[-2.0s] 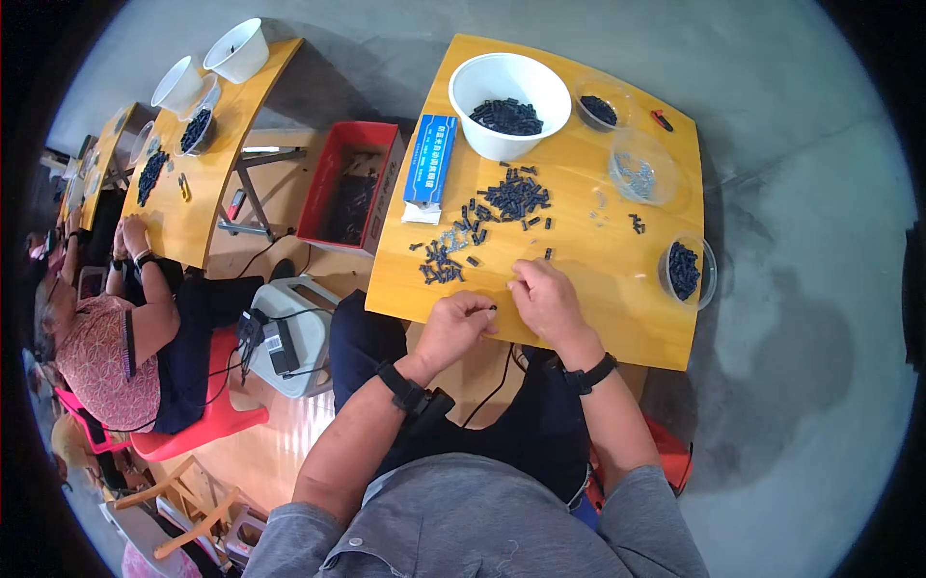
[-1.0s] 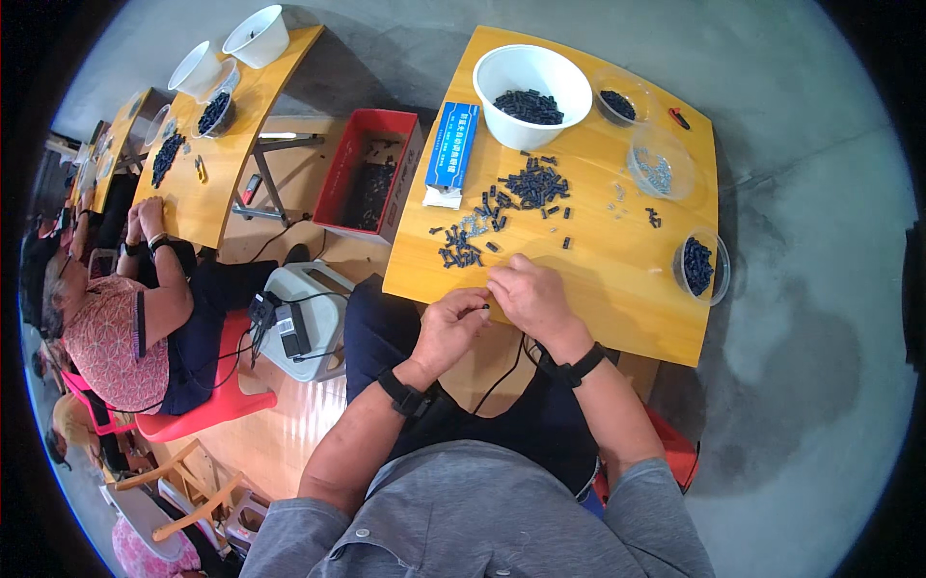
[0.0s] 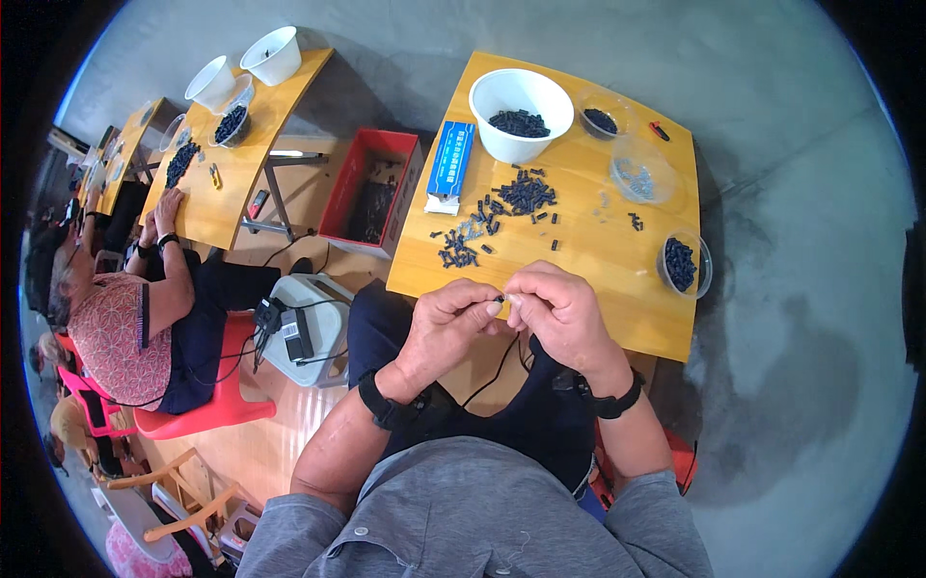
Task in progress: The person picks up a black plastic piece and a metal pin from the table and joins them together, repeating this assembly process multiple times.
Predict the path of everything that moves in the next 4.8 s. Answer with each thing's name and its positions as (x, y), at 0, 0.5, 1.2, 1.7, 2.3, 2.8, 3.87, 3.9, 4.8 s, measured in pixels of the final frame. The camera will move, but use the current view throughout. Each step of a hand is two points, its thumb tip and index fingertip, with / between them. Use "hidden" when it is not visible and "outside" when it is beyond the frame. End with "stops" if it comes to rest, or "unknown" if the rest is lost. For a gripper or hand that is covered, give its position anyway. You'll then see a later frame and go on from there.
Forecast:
black plastic sleeve piece: (499, 299) (502, 309) (525, 288) (506, 227) (440, 202) (412, 241) (453, 259) (453, 259) (487, 283)
left hand: (494, 307)/(500, 302) (498, 316)/(504, 313) (519, 297)/(527, 299) (503, 239)/(509, 237) (435, 205)/(443, 204) (409, 250)/(417, 246) (448, 266)/(453, 261) (448, 267)/(454, 262) (481, 295)/(491, 285)
right hand: (517, 298)/(509, 296) (521, 311)/(513, 304) (535, 301)/(535, 298) (445, 423)/(431, 365) (412, 387)/(418, 365) (526, 275)/(524, 279) (538, 221)/(541, 224) (539, 221)/(541, 224) (542, 255)/(535, 250)

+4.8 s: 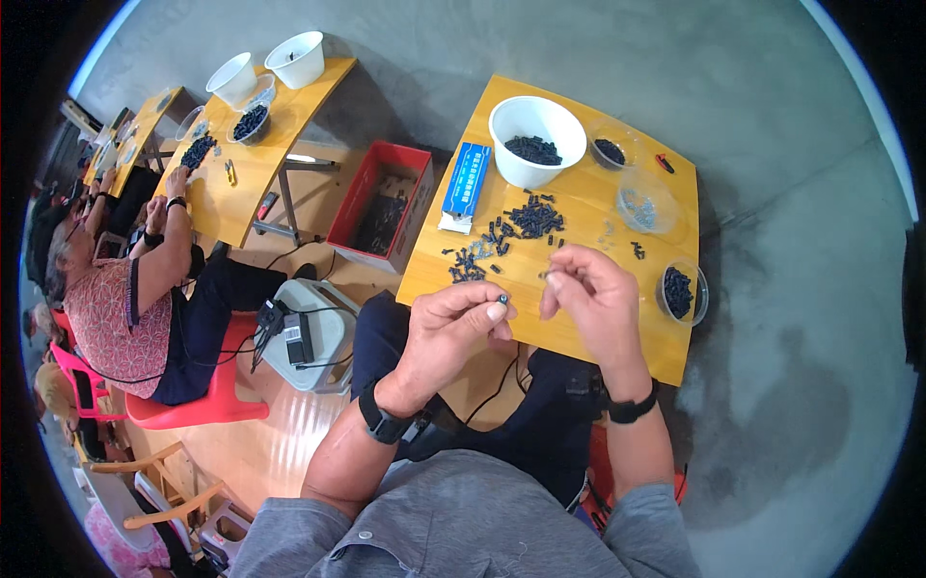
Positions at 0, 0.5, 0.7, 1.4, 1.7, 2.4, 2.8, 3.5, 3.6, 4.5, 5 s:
black plastic sleeve piece: (503, 299) (512, 323) (512, 329) (511, 355) (520, 361) (521, 364) (520, 362) (517, 348) (518, 346) (517, 330) (526, 335)
small dark pin: (544, 275) (521, 333) (518, 340) (527, 368) (531, 382) (532, 368) (529, 363) (524, 349) (524, 347) hidden hidden
left hand: (497, 310)/(507, 301) (507, 332)/(519, 325) (507, 338)/(519, 330) (508, 360)/(519, 360) (515, 370)/(525, 367) (512, 372)/(525, 370) (513, 368)/(521, 370) (512, 355)/(517, 353) (512, 351)/(518, 354) (513, 335)/(525, 326) (518, 342)/(529, 336)
right hand: (555, 276)/(549, 272) (535, 339)/(529, 332) (528, 343)/(522, 339) (528, 374)/(520, 370) (540, 385)/(538, 384) (548, 369)/(540, 366) (543, 361)/(538, 363) (537, 344)/(531, 351) (536, 343)/(530, 350) (526, 310)/(522, 324) (538, 317)/(528, 328)

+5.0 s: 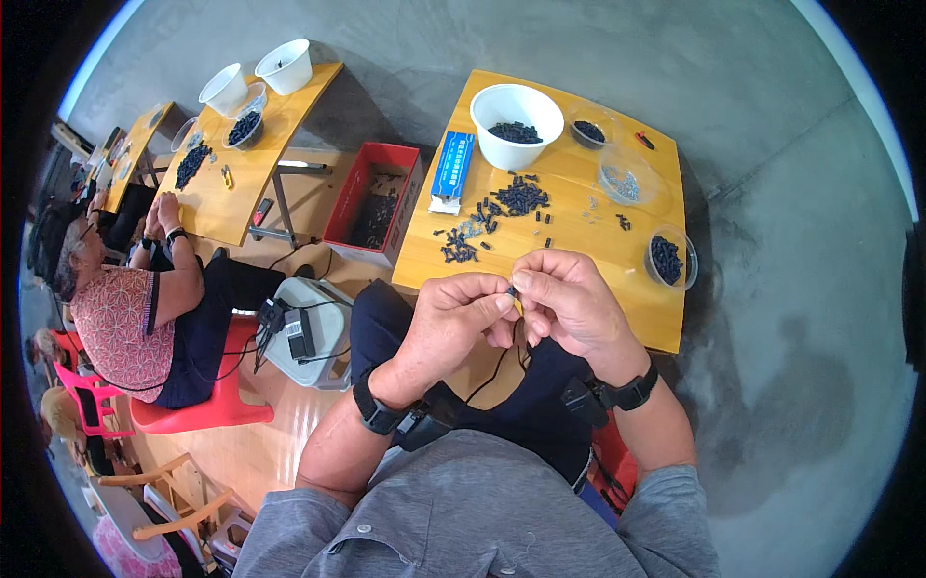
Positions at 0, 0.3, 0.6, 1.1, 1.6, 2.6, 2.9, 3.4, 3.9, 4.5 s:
black plastic sleeve piece: (538, 215) (538, 215) (538, 215) (538, 215) (538, 215) (538, 215) (538, 215) (531, 216) (523, 216) (503, 254)
left hand: (506, 300)/(517, 295) (507, 296)/(517, 293) (499, 286)/(510, 287) (506, 289)/(515, 285) (506, 308)/(519, 303) (490, 289)/(493, 283) (486, 288)/(490, 282) (478, 290)/(479, 286) (484, 264)/(486, 255) (500, 260)/(505, 249)
right hand: (522, 271)/(515, 284) (518, 269)/(511, 281) (513, 259)/(508, 274) (525, 244)/(488, 287) (505, 272)/(522, 324) (664, 250)/(673, 266) (587, 229)/(591, 233) (541, 220)/(548, 222) (524, 223)/(522, 226) (512, 260)/(509, 255)

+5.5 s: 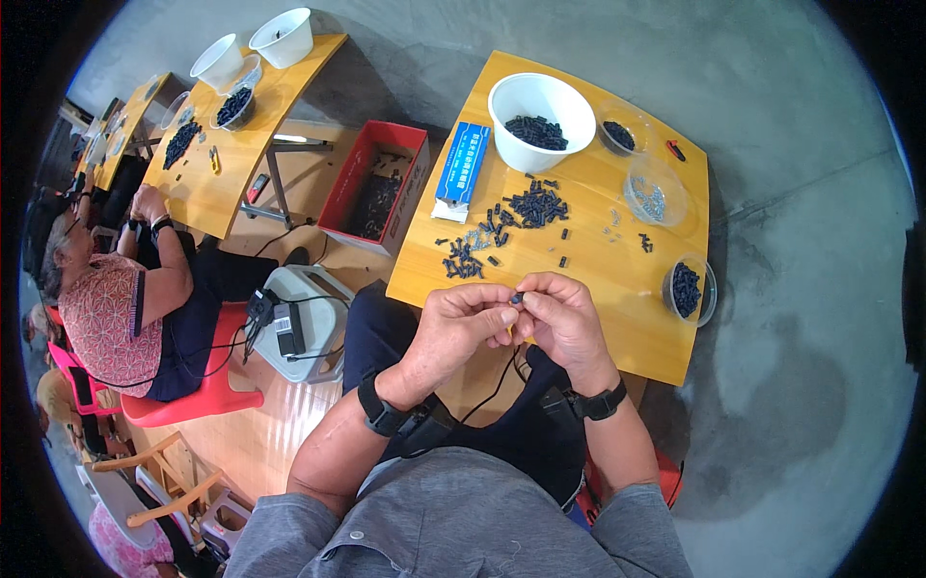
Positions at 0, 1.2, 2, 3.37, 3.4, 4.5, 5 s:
black plastic sleeve piece: (517, 298) (508, 320) (501, 311) (505, 300) (505, 300) (519, 340) (519, 341)
left hand: (511, 308)/(520, 303) (503, 327)/(506, 327) (496, 317)/(501, 312) (497, 307)/(504, 303) (497, 305)/(504, 302) (515, 342)/(521, 340) (512, 346)/(523, 340)
right hand: (534, 296)/(525, 288) (558, 253)/(556, 248) (567, 253)/(564, 248) (568, 240)/(567, 240) (567, 240)/(566, 241) (536, 348)/(530, 339) (537, 354)/(540, 349)

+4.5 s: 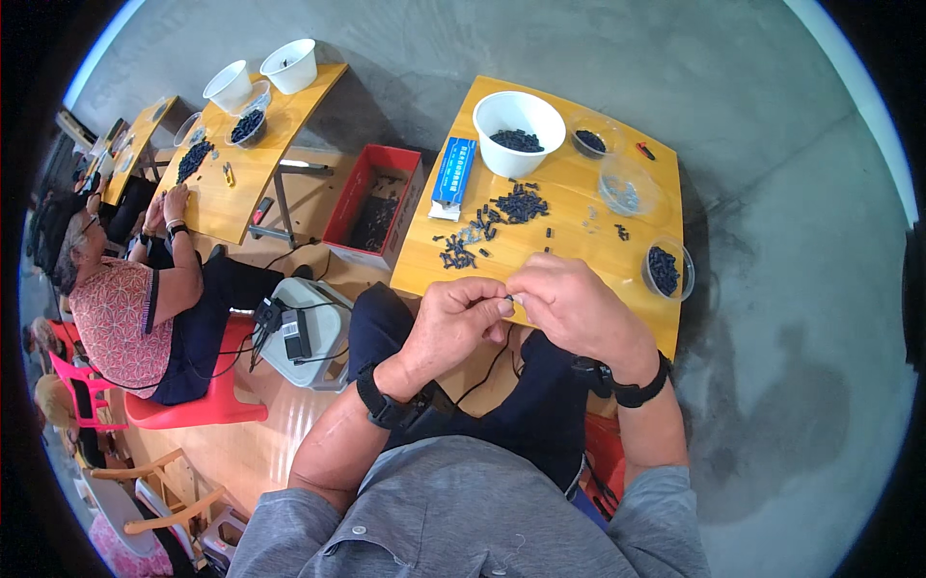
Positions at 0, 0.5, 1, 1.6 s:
tiny silver metal pin: (517, 298) (514, 296) (509, 299) (497, 297)

